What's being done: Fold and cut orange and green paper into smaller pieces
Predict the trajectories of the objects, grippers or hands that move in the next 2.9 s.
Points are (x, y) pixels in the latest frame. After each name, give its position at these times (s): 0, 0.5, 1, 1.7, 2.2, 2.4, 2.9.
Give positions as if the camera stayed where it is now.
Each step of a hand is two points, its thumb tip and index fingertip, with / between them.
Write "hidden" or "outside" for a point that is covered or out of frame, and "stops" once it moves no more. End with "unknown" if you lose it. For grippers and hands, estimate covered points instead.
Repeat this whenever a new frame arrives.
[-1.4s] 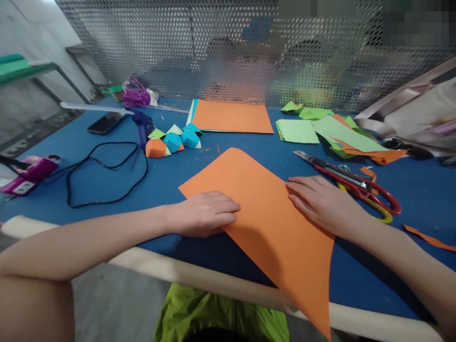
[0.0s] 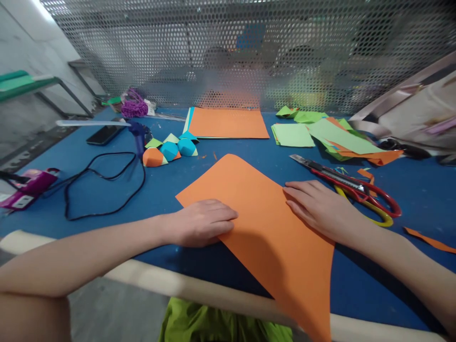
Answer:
large orange paper sheet: (265, 226) (264, 226) (263, 223) (262, 223) (268, 231) stops
right hand: (289, 202)/(282, 193) (288, 202)/(283, 191) (288, 201)/(282, 193) (288, 199)/(282, 192) (277, 186)/(270, 178) (254, 170)/(248, 161) (245, 173)/(237, 166)

